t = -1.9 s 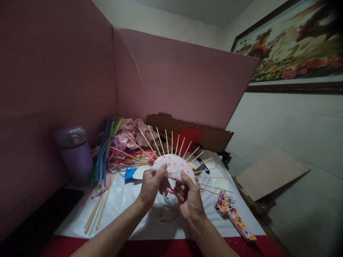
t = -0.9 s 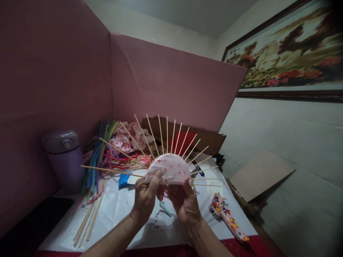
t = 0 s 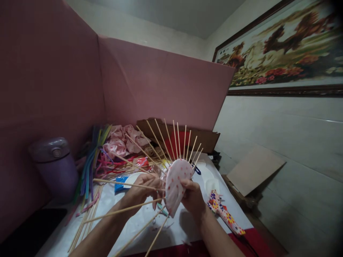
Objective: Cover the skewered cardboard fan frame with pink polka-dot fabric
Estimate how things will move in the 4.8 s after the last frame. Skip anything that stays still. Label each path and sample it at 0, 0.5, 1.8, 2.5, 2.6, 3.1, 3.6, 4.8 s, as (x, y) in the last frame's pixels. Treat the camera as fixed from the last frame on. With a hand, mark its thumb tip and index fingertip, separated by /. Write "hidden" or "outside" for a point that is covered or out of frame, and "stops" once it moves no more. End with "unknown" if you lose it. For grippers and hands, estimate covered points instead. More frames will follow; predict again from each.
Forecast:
pink polka-dot semicircular fan frame with skewers: (177, 183) (177, 186) (170, 175) (168, 182) (168, 183) (169, 179) (162, 178) (155, 179)
left hand: (161, 178)/(163, 192) (168, 192)/(171, 197) (161, 171)/(162, 169) (158, 178)/(160, 175) (159, 178)/(161, 175) (167, 185)/(164, 174) (155, 174)/(155, 171) (149, 170)/(148, 167)
right hand: (181, 182)/(185, 188) (182, 184)/(174, 176) (169, 181)/(172, 174) (172, 181)/(171, 181) (172, 181)/(172, 182) (177, 177)/(171, 174) (174, 178)/(167, 185) (177, 182)/(171, 184)

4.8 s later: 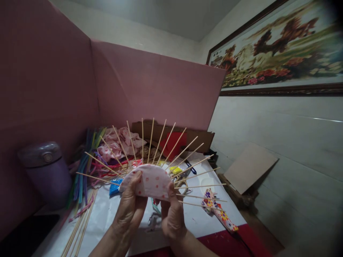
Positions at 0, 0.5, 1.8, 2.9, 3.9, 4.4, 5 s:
pink polka-dot semicircular fan frame with skewers: (148, 181) (147, 182) (136, 180) (136, 180) (136, 176) (131, 180) (134, 180)
left hand: (142, 172)/(142, 169) (142, 173)/(142, 169) (143, 188)/(143, 178) (146, 188)/(148, 186) (143, 184)/(142, 186) unknown
right hand: (170, 183)/(165, 184) (169, 182)/(165, 179) (145, 169)/(146, 189) (143, 164)/(144, 175) (132, 175)/(133, 188) stops

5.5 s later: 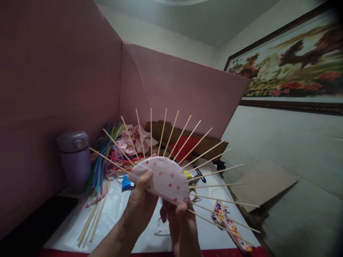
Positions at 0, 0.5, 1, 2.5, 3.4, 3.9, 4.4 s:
pink polka-dot semicircular fan frame with skewers: (161, 178) (167, 179) (178, 182) (184, 185) (182, 184) (174, 186) (174, 188)
left hand: (152, 169)/(158, 159) (161, 174)/(164, 163) (162, 175)/(168, 172) (173, 190)/(181, 183) (169, 183)/(169, 170) (164, 177)/(163, 171) (162, 176)/(163, 174)
right hand: (180, 208)/(167, 200) (190, 188)/(181, 193) (199, 189)/(193, 185) (203, 186)/(198, 186) (202, 186)/(193, 182) (195, 192)/(189, 188) (193, 191)/(187, 187)

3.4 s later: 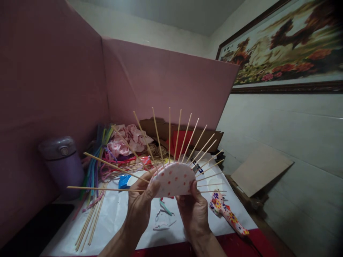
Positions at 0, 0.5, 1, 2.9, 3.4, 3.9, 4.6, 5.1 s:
pink polka-dot semicircular fan frame with skewers: (174, 179) (166, 182) (166, 183) (173, 193) (171, 198) (165, 184) (167, 180) (161, 180)
left hand: (159, 180)/(159, 166) (154, 174)/(153, 169) (153, 174)/(154, 171) (147, 195)/(144, 190) (141, 195)/(141, 193) (145, 173)/(146, 177) (163, 177)/(165, 193) (154, 175)/(156, 187)
right hand: (194, 179)/(186, 175) (187, 185)/(182, 182) (185, 184)/(180, 181) (194, 200)/(185, 193) (195, 208)/(185, 196) (182, 196)/(177, 187) (180, 180)/(174, 191) (186, 183)/(168, 189)

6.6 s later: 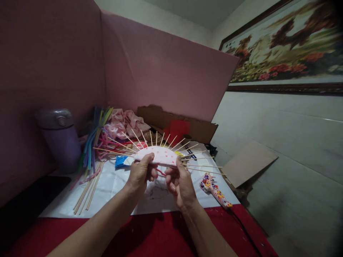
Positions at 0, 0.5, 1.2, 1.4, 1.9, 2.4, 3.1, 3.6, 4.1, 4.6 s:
pink polka-dot semicircular fan frame with skewers: (157, 156) (160, 157) (164, 155) (164, 155) (171, 151) (170, 151) (201, 142) (211, 142) (201, 143) (212, 142)
left hand: (155, 153)/(157, 165) (157, 155)/(156, 167) (154, 151)/(160, 166) (153, 152)/(159, 167) (151, 150)/(164, 169) (167, 161)/(163, 153) (137, 149)/(138, 154) unknown
right hand: (176, 158)/(166, 173) (172, 161)/(166, 172) (178, 159)/(174, 170) (178, 160)/(173, 171) (185, 157)/(181, 167) (185, 159)/(184, 168) (207, 155)/(209, 166) (213, 156)/(215, 166) (204, 156)/(208, 167) (213, 156)/(217, 166)

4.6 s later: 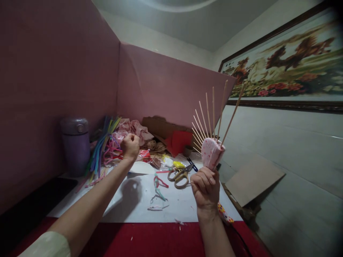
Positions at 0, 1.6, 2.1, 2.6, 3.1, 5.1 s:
pink polka-dot semicircular fan frame with skewers: (212, 153) (193, 152) (202, 138) (197, 146) (194, 153) (190, 156)
left hand: (141, 133)/(141, 134) (115, 126)/(116, 126) (129, 165)/(121, 172) (144, 240)/(146, 247) (183, 207)/(179, 209) outside
right hand: (212, 166)/(216, 176) (200, 164)/(200, 175) (213, 148)/(202, 156) (202, 156)/(193, 162) (199, 165)/(190, 171) (195, 166)/(187, 175)

